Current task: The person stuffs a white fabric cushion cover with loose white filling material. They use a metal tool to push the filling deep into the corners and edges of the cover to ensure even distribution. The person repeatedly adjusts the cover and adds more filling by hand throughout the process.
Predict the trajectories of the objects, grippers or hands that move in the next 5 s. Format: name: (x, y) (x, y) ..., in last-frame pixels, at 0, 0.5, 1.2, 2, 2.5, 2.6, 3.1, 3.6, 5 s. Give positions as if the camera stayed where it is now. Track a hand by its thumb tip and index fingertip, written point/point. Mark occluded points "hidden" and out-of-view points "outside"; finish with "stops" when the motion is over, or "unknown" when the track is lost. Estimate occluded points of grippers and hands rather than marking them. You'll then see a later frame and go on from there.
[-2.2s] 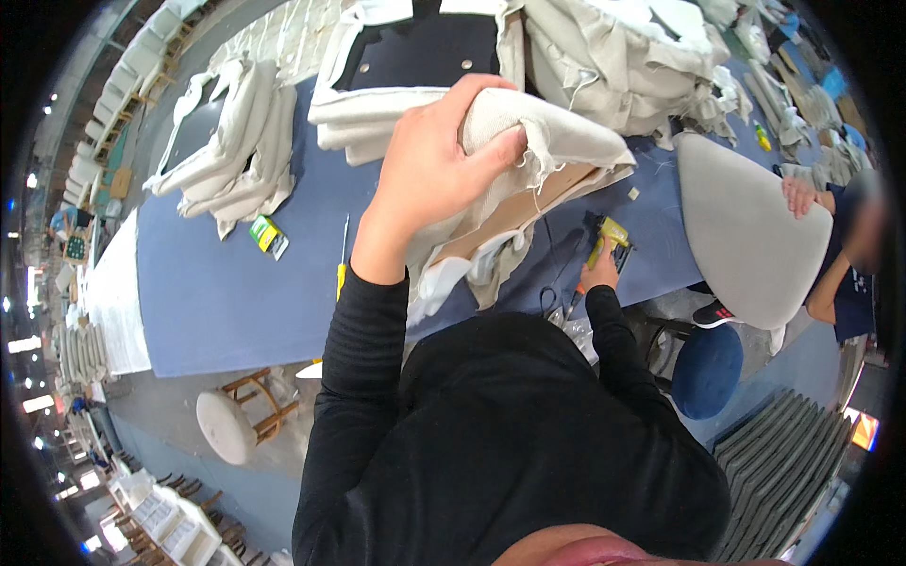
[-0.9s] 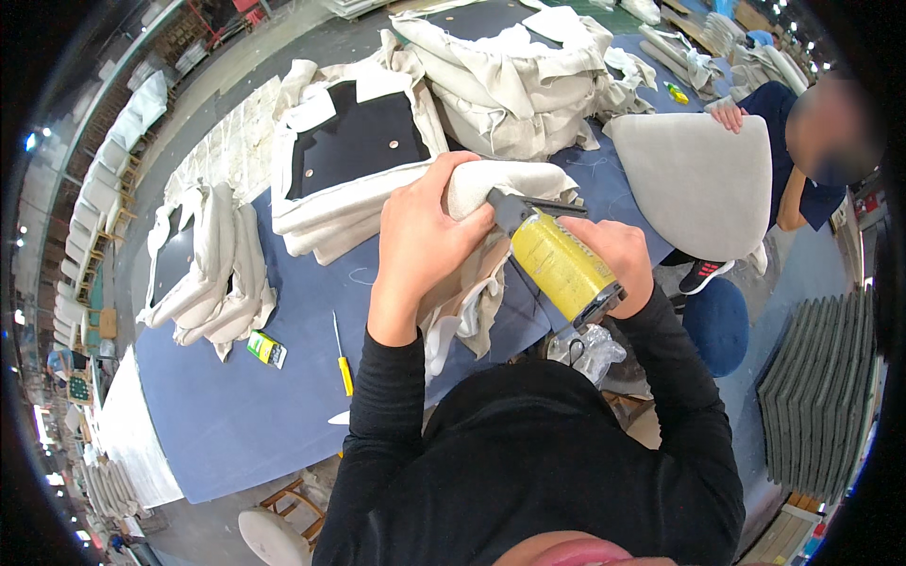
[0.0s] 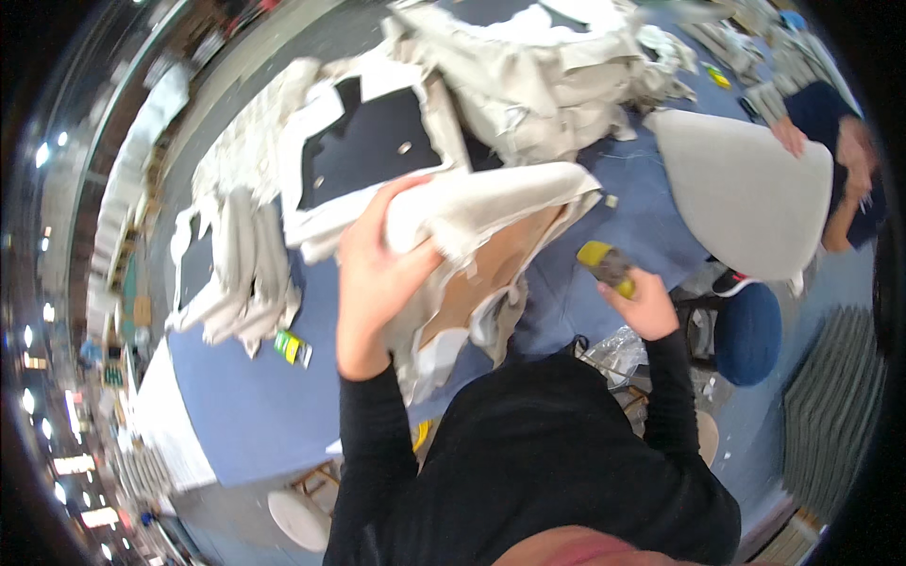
cream fabric seat cushion: (481, 255) (481, 285) (510, 303) (500, 325) (465, 388) (482, 384) (518, 360) (501, 361) (493, 250)
yellow staple gun: (606, 267) (631, 255) stops
yellow-handled screwdriver: (367, 369) (367, 369) (367, 369) (372, 350) (363, 358) stops
thin metal stuffing tool: hidden hidden hidden hidden hidden hidden (577, 277) (590, 221) hidden
left hand: (439, 240)/(424, 184) (375, 316)/(353, 268) (348, 333)/(344, 319) (390, 361)/(382, 354) (329, 370)/(352, 345) (369, 369)/(394, 338) (402, 352)/(419, 324) (415, 340)/(422, 319) (457, 184)/(437, 163)
right hand: (601, 291)/(606, 266) (579, 281)/(591, 256) (641, 258)/(658, 214) (588, 373)/(611, 346) (543, 434)/(535, 369) (584, 392)/(561, 349) (563, 295)/(578, 298) (589, 233)/(585, 241) (599, 285)/(598, 281)

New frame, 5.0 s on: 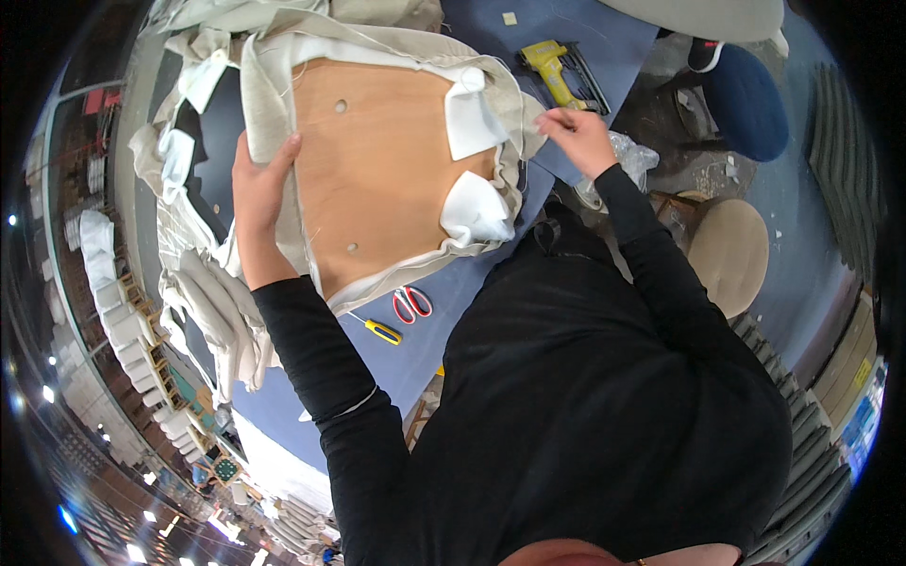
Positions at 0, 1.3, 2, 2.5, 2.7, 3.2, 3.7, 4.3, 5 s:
cream fabric seat cushion: (389, 163) (399, 190) (365, 230) (373, 229) (413, 265) (450, 331) (389, 390) stops
thin metal stuffing tool: hidden hidden hidden hidden hidden hidden (270, 103) (171, 342) hidden
wad of white filling: hidden hidden (530, 228) (554, 179) (641, 142) hidden (239, 11) (245, 96) (289, 183)
left hand: (297, 136)/(275, 127) (365, 104)/(312, 114) (339, 163)/(281, 152) (381, 246)/(314, 200) (386, 300)/(322, 246) (444, 345)/(426, 286) (258, 186)/(249, 185) (166, 348)/(167, 334) (306, 235)/(312, 242)
right hand: (539, 126)/(536, 121) (511, 222)/(502, 204) (534, 232)/(520, 224) (597, 190)/(578, 177) (660, 159)/(635, 134) unknown

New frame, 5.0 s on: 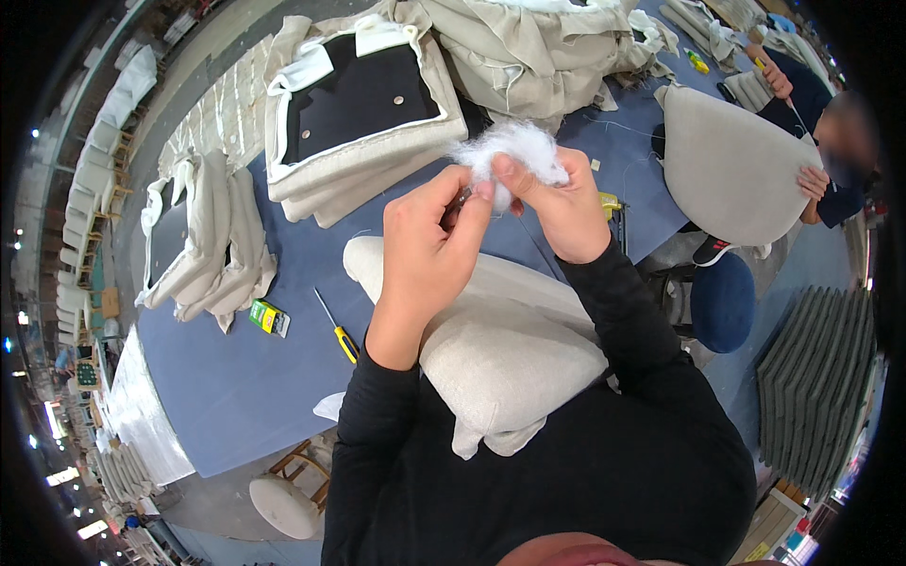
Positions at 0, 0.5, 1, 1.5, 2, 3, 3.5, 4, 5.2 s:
cream fabric seat cushion: (503, 347) (503, 347) (515, 242) (539, 242) (520, 267) (495, 244) (478, 218) (499, 237) (475, 226)
thin metal stuffing tool: hidden hidden hidden (460, 184) (447, 199) (458, 219) hidden hidden (535, 226)
wad of white filling: (512, 158) (597, 122) (613, 134) (632, 149) (583, 190) (587, 167) (564, 132) (555, 125) (597, 177)
small tuft of white filling: hidden (433, 236) (494, 113) (511, 157) (520, 167) (483, 207) (495, 206) (508, 205) hidden
left hand: (495, 195)/(480, 204) (436, 247)/(438, 249) (500, 122)/(476, 107) (513, 167)/(511, 157) (523, 181)/(504, 156) (475, 209)/(475, 197) (541, 273)/(538, 274) (505, 216)/(485, 186) (520, 250)/(525, 238)
right hand: (496, 171)/(486, 168) (579, 123)/(570, 105) (552, 254)/(547, 184) (587, 143)/(595, 143) (543, 190)/(546, 161) (552, 157)/(540, 137) (523, 123)/(537, 127) (525, 123)/(522, 110) (551, 179)/(562, 165)

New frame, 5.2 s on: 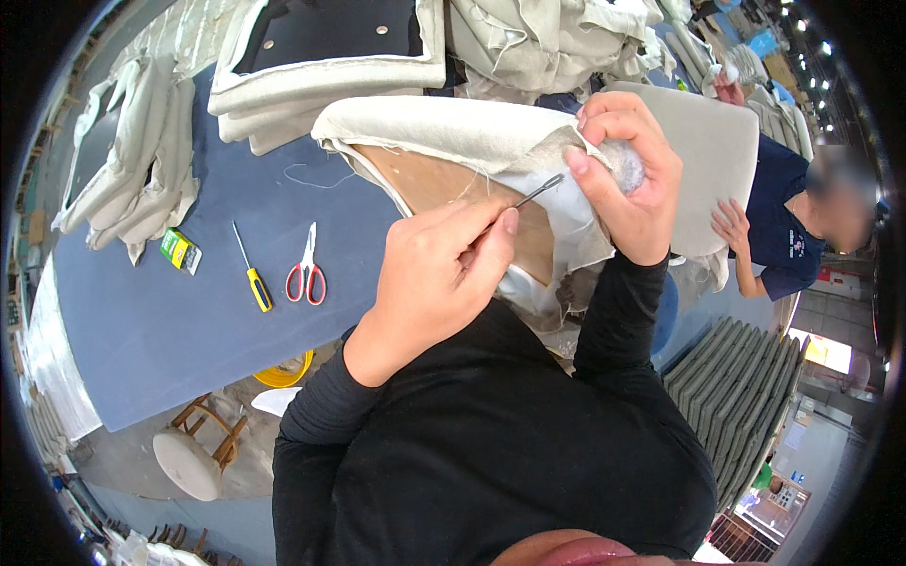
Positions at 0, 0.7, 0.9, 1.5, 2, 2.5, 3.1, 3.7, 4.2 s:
cream fabric seat cushion: (481, 177) (478, 165) (479, 176) (471, 164) (474, 166) (473, 209) (455, 232) (458, 217) (433, 248)
thin metal stuffing tool: (531, 195) (509, 182) (510, 196) (510, 180) (503, 196) hidden hidden (431, 307) (437, 333)
wad of white filling: (620, 166) (613, 158) (622, 149) (610, 144) (611, 161) (582, 182) (573, 270) (586, 240) (562, 268)
left hand: (508, 218)/(514, 205) (511, 193)/(502, 190) (493, 214)/(483, 215) (509, 191)/(498, 193) (506, 207)/(497, 205) (464, 279)/(458, 276) (475, 315)/(457, 305) (417, 313)/(405, 310) (428, 339)/(413, 337)
right hand: (567, 150)/(585, 140) (564, 171)/(572, 151) (576, 140)/(579, 124) (566, 168)/(573, 147) (561, 222)/(565, 201) (574, 189)/(533, 135) (514, 336)/(473, 250) (531, 315)/(484, 223) (513, 338)/(456, 257)

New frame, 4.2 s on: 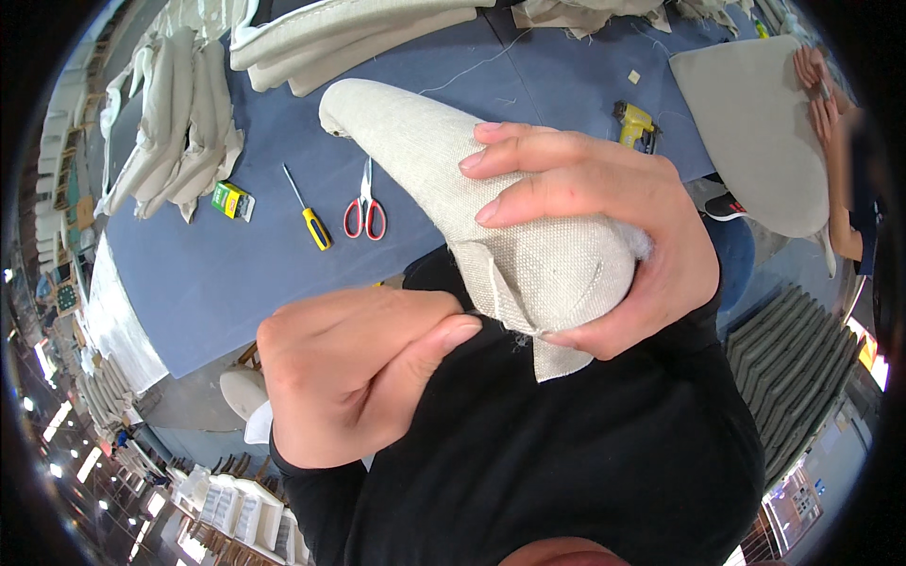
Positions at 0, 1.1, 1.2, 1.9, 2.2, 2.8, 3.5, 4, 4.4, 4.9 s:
cream fabric seat cushion: (474, 205) (489, 195) (488, 194) (484, 184) (478, 180) (460, 203) (468, 166) (501, 127) (528, 98) (543, 94)
thin metal stuffing tool: (476, 314) (478, 280) (478, 279) (471, 274) (469, 271) hidden hidden (504, 301) (431, 242) (365, 182)
wad of white filling: (638, 242) (635, 230) (635, 229) (635, 227) (629, 225) (618, 244) (636, 215) (659, 152) (671, 141) (685, 129)
left hand: (464, 321)/(446, 318) (468, 279)/(459, 283) (464, 276)/(456, 278) (472, 272)/(459, 280) (456, 270)/(448, 281) (469, 291)/(452, 298) (478, 271)/(466, 265) (486, 244)/(495, 207) (428, 227)/(441, 212) (374, 194)/(375, 182)
right hand: (570, 316)/(500, 222) (561, 297)/(505, 191) (560, 297)/(505, 191) (556, 295)/(504, 188) (560, 285)/(504, 177) (544, 300)/(489, 208) (565, 291)/(516, 173) (577, 230)/(584, 120) (616, 176)/(604, 108) (614, 150)/(623, 85)

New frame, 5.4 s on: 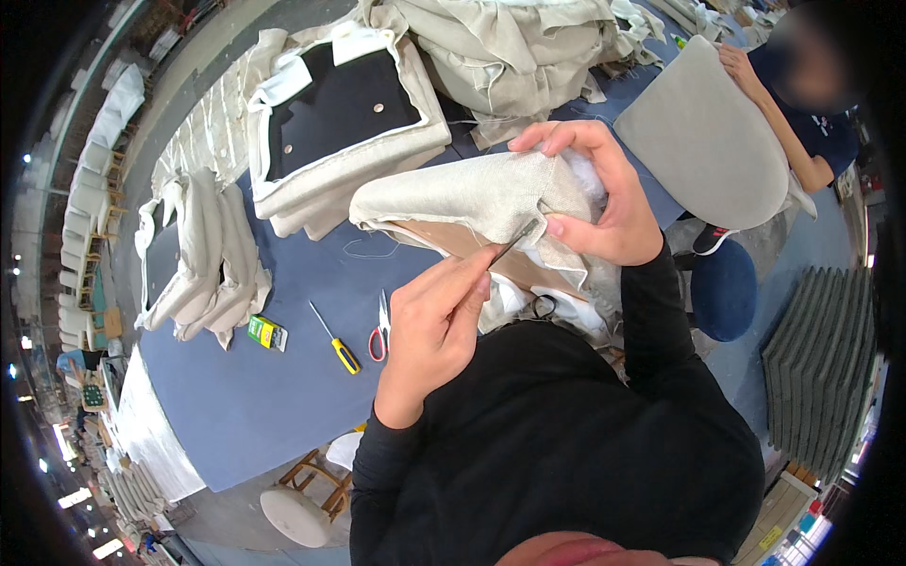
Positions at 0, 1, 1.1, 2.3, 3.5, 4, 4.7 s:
cream fabric seat cushion: (488, 224) (445, 239) (449, 240) (460, 263) (470, 281) (470, 281) (460, 269)
thin metal stuffing tool: (507, 246) (465, 280) (458, 286) (521, 378) hidden (440, 193) (468, 231)
wad of white filling: (586, 177) (551, 211) (553, 214) (576, 235) (539, 211) (497, 199) (517, 186)
left hand: (488, 285)/(501, 258) (442, 306)/(441, 277) (443, 314)/(445, 280) (479, 372)/(488, 357) (426, 313)/(411, 289) (464, 196)/(457, 200) (410, 122)/(399, 105)
right hand: (546, 221)/(545, 152) (509, 265)/(498, 176) (512, 273)/(504, 180) (544, 299)/(515, 238) (531, 241)/(498, 126) (486, 206)/(472, 198) (512, 239)/(486, 204)

